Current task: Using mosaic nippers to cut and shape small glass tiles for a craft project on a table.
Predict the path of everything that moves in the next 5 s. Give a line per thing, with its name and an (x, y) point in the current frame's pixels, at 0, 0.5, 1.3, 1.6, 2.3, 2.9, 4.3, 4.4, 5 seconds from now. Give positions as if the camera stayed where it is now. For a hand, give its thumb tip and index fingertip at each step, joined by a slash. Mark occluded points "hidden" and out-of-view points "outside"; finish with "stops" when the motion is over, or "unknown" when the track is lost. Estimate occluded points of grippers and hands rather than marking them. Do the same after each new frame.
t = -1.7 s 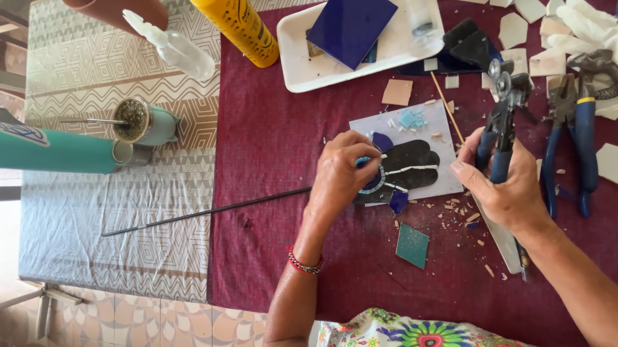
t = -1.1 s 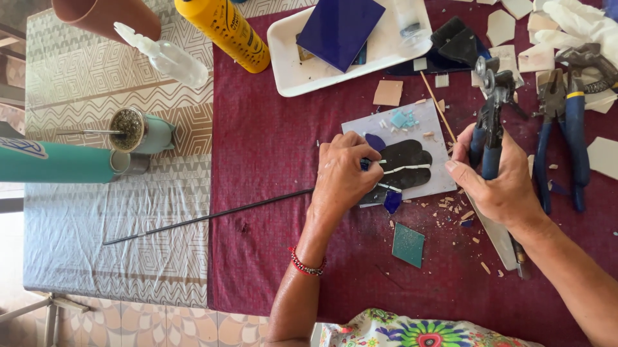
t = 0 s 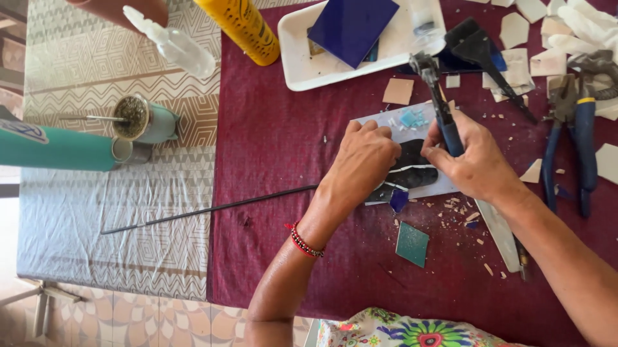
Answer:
wheeled mosaic nippers with dark blue handles: (440, 104) (440, 103) (426, 109) (424, 108) (415, 111) (411, 115) (479, 74) (477, 75) (466, 90)
tiny white tile piece: hidden hidden hidden (387, 156) (385, 154) (384, 159) (367, 137) hidden hidden
left hand: (392, 155)/(388, 166) (409, 155)/(401, 164) (387, 154)/(380, 162) (379, 150)/(387, 151) (374, 155)/(382, 152) (373, 160)/(383, 151) (353, 140)/(365, 139) (343, 128)/(350, 122) (364, 141)/(348, 139)
right hand: (425, 150)/(430, 148) (428, 149)/(431, 140) (428, 161)/(419, 151) (423, 161)/(411, 151) (417, 166)/(405, 154) (419, 169)/(407, 157) (460, 144)/(450, 128) (468, 145)/(444, 140) (455, 148)/(444, 139)

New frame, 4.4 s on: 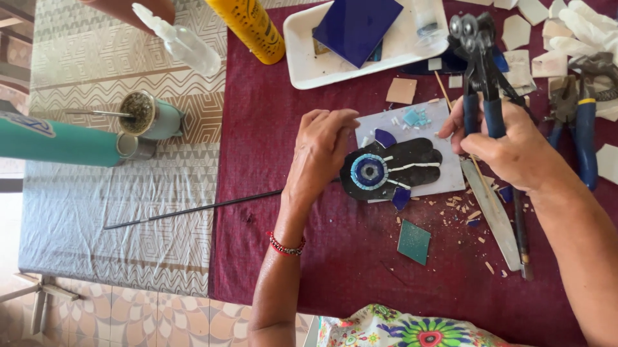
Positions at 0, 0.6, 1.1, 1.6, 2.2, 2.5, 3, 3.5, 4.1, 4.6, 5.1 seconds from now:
wheeled mosaic nippers with dark blue handles: (481, 73) (470, 87) (479, 74) (466, 85) (478, 73) (492, 68) (512, 64) (459, 173) (455, 172) stops
tiny white tile piece: hidden hidden hidden (424, 141) (432, 133) (431, 137) stops
left hand: (348, 125)/(355, 118) (368, 138)/(352, 136) (420, 136)/(419, 118) (430, 149)/(406, 137) (436, 150)/(432, 127) (430, 148)/(433, 127) (437, 150)/(433, 133) stops
right hand: (471, 142)/(447, 138) (458, 145)/(448, 135) (450, 137)/(449, 140) (426, 139)/(437, 124) (430, 131)/(445, 116) (435, 131)/(448, 120) (453, 120)/(454, 126) (452, 213)/(436, 210) stops

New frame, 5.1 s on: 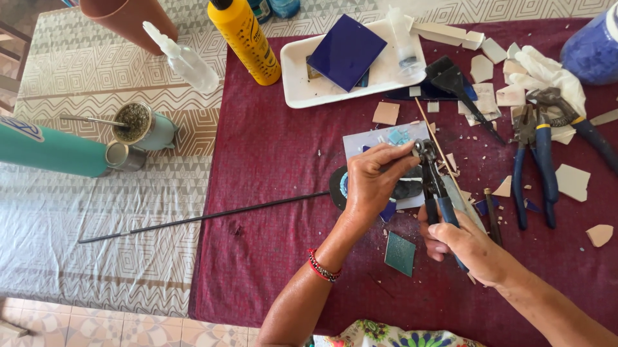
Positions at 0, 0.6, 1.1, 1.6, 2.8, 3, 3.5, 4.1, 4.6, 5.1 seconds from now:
wheeled mosaic nippers with dark blue handles: (434, 186) (434, 189) (434, 190) (435, 191) (437, 192) (438, 189) (468, 169) (491, 158) (520, 152) (513, 150)
tiny white tile piece: (415, 151) (417, 154) (418, 155) (418, 156) (418, 155) (419, 153) (426, 161) (447, 188) (452, 182) (451, 188)
left hand: (417, 160)/(414, 145) (419, 162)/(415, 147) (420, 164)/(417, 149) (420, 164)/(417, 150) (421, 164)/(418, 151) (421, 162)/(419, 148) (425, 167)/(420, 147) (436, 191)/(450, 191) (448, 190)/(450, 178) (452, 200)/(459, 183)
right hand: (432, 227)/(419, 223) (429, 230)/(420, 229) (429, 232)/(420, 231) (428, 231)/(421, 230) (423, 235)/(428, 230) (427, 233)/(430, 228) (442, 210)/(445, 208) (444, 192)/(451, 190) (453, 187)/(471, 180) (453, 194)/(470, 181)

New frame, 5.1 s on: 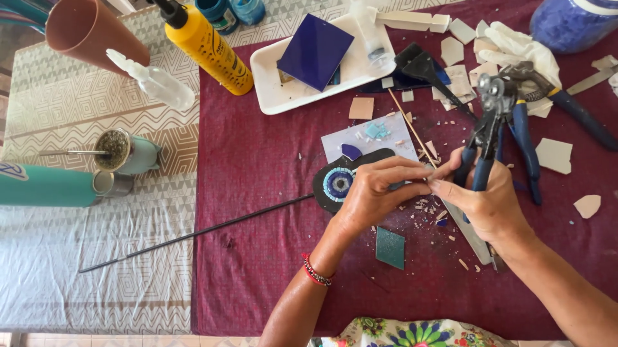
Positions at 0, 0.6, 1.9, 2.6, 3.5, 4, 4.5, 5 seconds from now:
wheeled mosaic nippers with dark blue handles: (486, 133) (484, 135) (414, 181) (415, 177) (441, 160) (447, 153) (437, 156) (422, 169)
tiny white tile piece: (429, 179) (431, 179) (384, 148) (385, 146) (362, 139) (369, 137) (372, 139) (379, 143)
left hand: (429, 192)/(433, 174) (432, 193)/(436, 176) (386, 155)/(383, 144) (388, 154)/(383, 142) (358, 142)/(363, 138) (361, 143)/(369, 133) (365, 145)/(369, 136) (376, 151)/(375, 143)
right hand: (432, 184)/(448, 169) (432, 183)/(446, 178) (414, 222)/(404, 217) (414, 219)/(411, 221) (432, 207)/(427, 201) (432, 199)/(428, 193) (430, 197)/(421, 192) (423, 211)/(411, 206)

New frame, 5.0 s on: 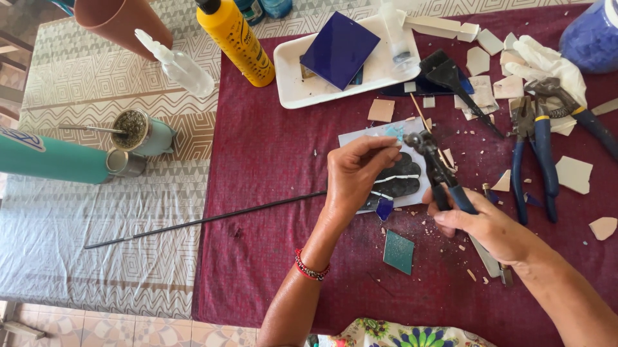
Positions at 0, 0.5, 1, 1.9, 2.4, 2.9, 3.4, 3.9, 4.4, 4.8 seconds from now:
wheeled mosaic nippers with dark blue handles: (439, 173) (435, 178) (434, 181) (434, 182) (434, 179) (436, 177) (433, 183) (429, 188) (430, 186) (440, 177)
right hand: (436, 216)/(424, 210) (438, 221)/(417, 210) (445, 222)/(414, 221) (444, 223)/(420, 222) (441, 222)/(425, 222) (438, 223)/(424, 222) (442, 236)/(407, 218) (427, 237)/(405, 230) (424, 230)/(409, 228) (440, 223)/(424, 218)

